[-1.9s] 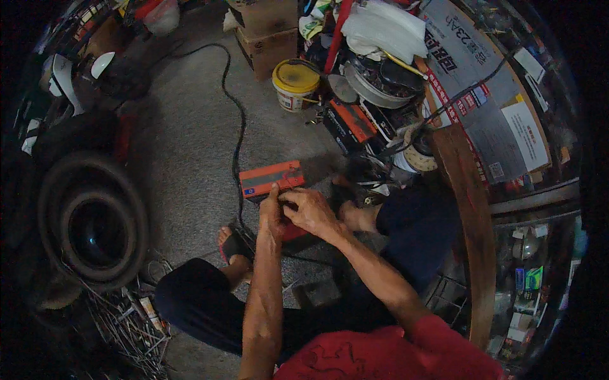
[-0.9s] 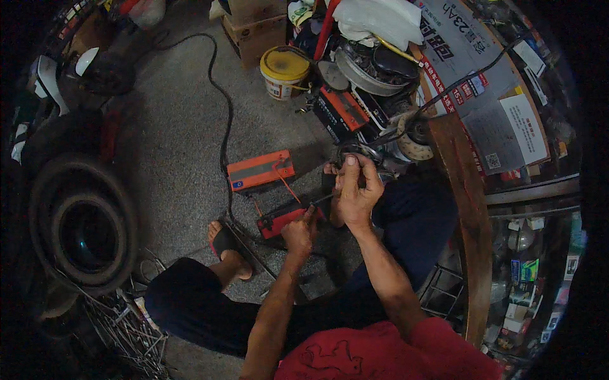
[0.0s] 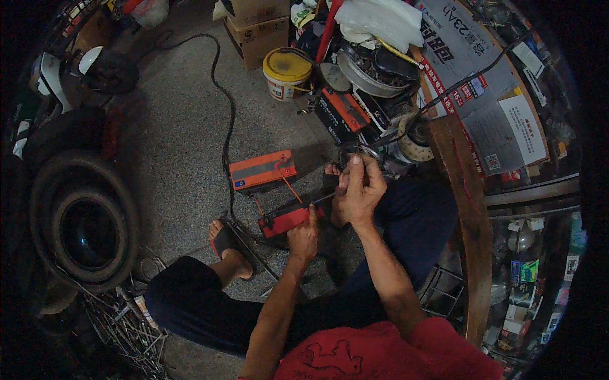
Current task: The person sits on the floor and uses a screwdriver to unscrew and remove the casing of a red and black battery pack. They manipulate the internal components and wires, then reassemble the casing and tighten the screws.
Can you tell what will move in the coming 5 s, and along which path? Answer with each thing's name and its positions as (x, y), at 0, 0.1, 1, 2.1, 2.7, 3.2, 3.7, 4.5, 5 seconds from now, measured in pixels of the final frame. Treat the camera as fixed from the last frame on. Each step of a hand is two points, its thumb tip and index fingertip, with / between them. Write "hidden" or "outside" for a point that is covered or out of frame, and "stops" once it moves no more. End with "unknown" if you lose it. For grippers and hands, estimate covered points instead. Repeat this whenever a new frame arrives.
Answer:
red-handled screwdriver: (336, 193) (336, 193) (343, 205) (333, 190) (326, 189) (333, 186) (329, 184) (330, 184) (332, 190)
orange battery cable with red and black terminal caps: (289, 185) (289, 185) (291, 187) (292, 187) (292, 187) (287, 186) (284, 190) (281, 191) (278, 201)
left hand: (317, 224)/(310, 203) (313, 228)/(310, 204) (319, 214)/(312, 204) (317, 219)/(316, 205) (297, 199)/(295, 196) (299, 198)/(296, 199) (298, 201)/(298, 201) (297, 203)/(297, 203) (304, 208)/(303, 212)
right hand: (354, 159)/(347, 159) (345, 165)/(340, 164) (353, 190)/(349, 190) (341, 191)/(333, 176) (337, 191)/(341, 177) (326, 188)/(336, 172) (320, 186)/(328, 166) (327, 184)/(330, 169) (331, 181)/(339, 164)

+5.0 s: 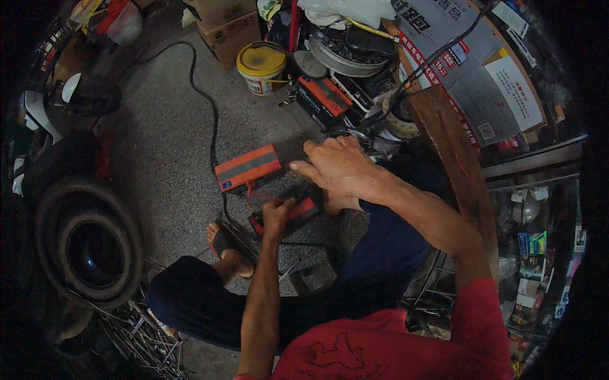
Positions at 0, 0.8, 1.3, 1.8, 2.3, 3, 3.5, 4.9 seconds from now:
red-handled screwdriver: (312, 180) (313, 180) (311, 174) (313, 167) (317, 165) (316, 162) (317, 162) (250, 85)
orange battery cable with red and black terminal caps: (263, 198) (263, 201) (263, 203) (263, 200) (266, 199) (265, 198) (264, 198) (115, 227)
left hand: (293, 201)/(293, 205) (298, 201)/(296, 204) (298, 201)/(296, 201) (298, 201)/(297, 203) (302, 201)/(302, 201) (300, 201)/(300, 200) (299, 200)/(299, 201) (138, 159)/(145, 175)
right hand: (309, 172)/(316, 153) (315, 168)/(322, 150) (317, 169)/(320, 148) (308, 167)/(314, 142) (312, 165)/(316, 143) (317, 164)/(320, 141) (319, 164)/(317, 140) (300, 58)/(305, 34)

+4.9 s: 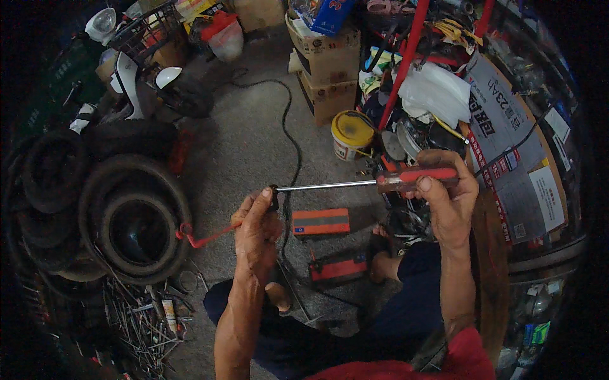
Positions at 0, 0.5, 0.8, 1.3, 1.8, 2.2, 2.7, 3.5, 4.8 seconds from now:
red-handled screwdriver: (385, 181) (438, 207) (360, 232) (391, 232) (367, 257) (363, 258) stops
orange battery cable with red and black terminal caps: (221, 233) (253, 225) (272, 234) (273, 245) (205, 200) (206, 200) (213, 196) (216, 196) (219, 196)
left hand: (266, 190)/(267, 205) (308, 201)/(309, 211) (328, 217)/(330, 224) (328, 228)/(325, 234) (239, 180)/(238, 190) (241, 181)/(233, 193) (249, 180)/(243, 191) (254, 180)/(244, 192) (258, 181)/(247, 194)
right hand: (421, 179)/(424, 157) (414, 201)/(419, 198) (337, 226)/(337, 214) (364, 230)/(366, 225) (357, 257)/(363, 250) (357, 260)/(365, 252) (354, 259)/(361, 252) (360, 259)/(367, 251) (356, 257)/(364, 256)

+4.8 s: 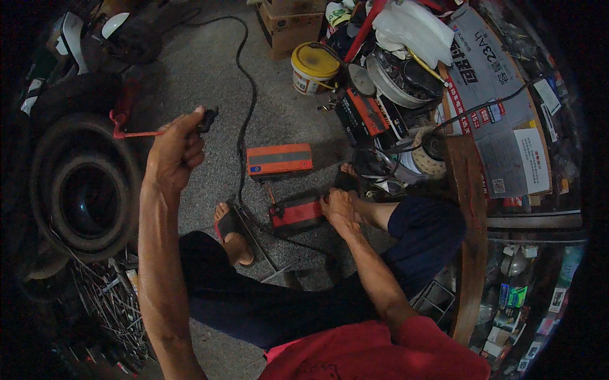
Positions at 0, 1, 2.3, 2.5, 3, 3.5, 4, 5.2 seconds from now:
red-handled screwdriver: (325, 199) (325, 198) (269, 154) (283, 144) (317, 143) (316, 153) (311, 162) (308, 163)
orange battery cable with red and black terminal caps: (152, 134) (160, 134) (210, 136) (211, 136) (215, 137) (185, 141) (177, 135) (180, 128)
left hand: (200, 109)/(186, 126) (201, 106)/(204, 122) (236, 114)/(260, 129) (238, 112)/(266, 126) (244, 112)/(266, 128) (213, 108)/(237, 125) (203, 102)/(228, 119) (221, 106)/(230, 118)
right hand: (321, 199)/(330, 198) (322, 200)/(329, 197) (255, 155)/(251, 139) (264, 152)/(262, 138) (302, 149)/(302, 145) (308, 158)/(314, 153) (306, 164)/(311, 159) (305, 166)/(309, 159)

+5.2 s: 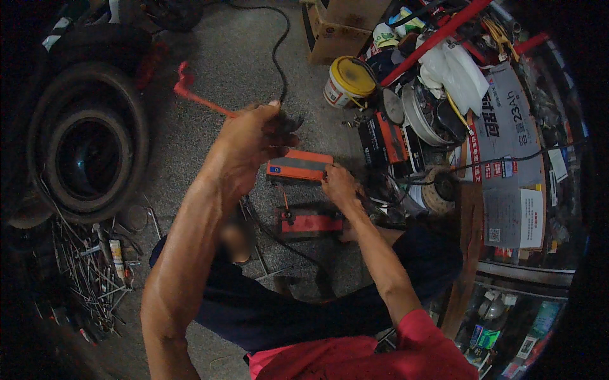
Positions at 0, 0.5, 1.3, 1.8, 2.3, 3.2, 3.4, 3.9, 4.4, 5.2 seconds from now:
red-handled screwdriver: (325, 176) (323, 179) (402, 160) (360, 159) (360, 157) (358, 156) (353, 155) (346, 160) (354, 160) (350, 165)
orange battery cable with red and black terminal caps: (224, 111) (231, 106) (287, 164) (310, 170) (314, 171) (320, 174) (302, 166) (247, 172) (256, 203) (265, 202)
left hand: (275, 101)/(281, 116) (276, 106)/(282, 113) (310, 177)/(306, 172) (321, 180)/(320, 173) (319, 179)/(318, 175) (324, 180)/(319, 172) (311, 167)/(307, 164) (258, 173)/(254, 175) (263, 199)/(264, 205) (270, 204)/(267, 207)
right hand: (322, 178)/(328, 172) (319, 175)/(327, 171) (388, 147)/(397, 162) (351, 150)/(363, 159) (351, 148)/(364, 157) (360, 158)/(370, 145) (358, 158)/(362, 145) (342, 153)/(351, 140) (351, 142)/(364, 134) (343, 151)/(352, 132)

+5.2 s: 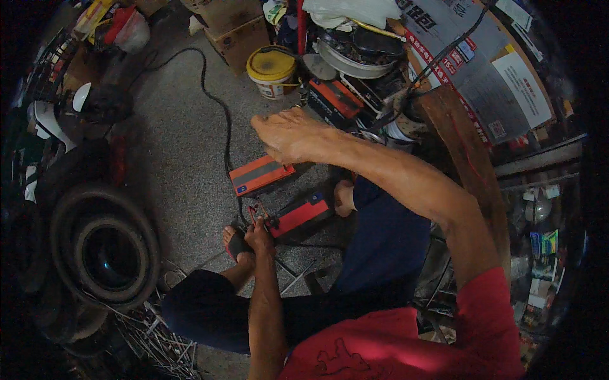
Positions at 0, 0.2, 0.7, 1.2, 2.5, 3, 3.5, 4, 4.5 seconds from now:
red-handled screwdriver: (278, 155) (277, 155) (279, 155) (280, 153) hidden hidden (288, 154) (301, 141) (312, 129)
orange battery cable with red and black terminal caps: (255, 218) (254, 219) (242, 216) (238, 202) (461, 128) (461, 141) (461, 141) hidden hidden
left hand: (259, 218)/(261, 221) (259, 218)/(260, 221) (246, 214)/(249, 215) (248, 203)/(255, 209) (444, 132)/(452, 125) (434, 138)/(452, 117) (277, 229)/(268, 221) (313, 222)/(308, 210) (336, 223)/(326, 204)
right hand: (262, 148)/(262, 126) (260, 148)/(261, 125) (261, 142)/(269, 128) (266, 137)/(272, 119) (247, 149)/(241, 130) (262, 145)/(263, 132) (278, 141)/(279, 121) (265, 134)/(265, 118) (299, 119)/(293, 91)

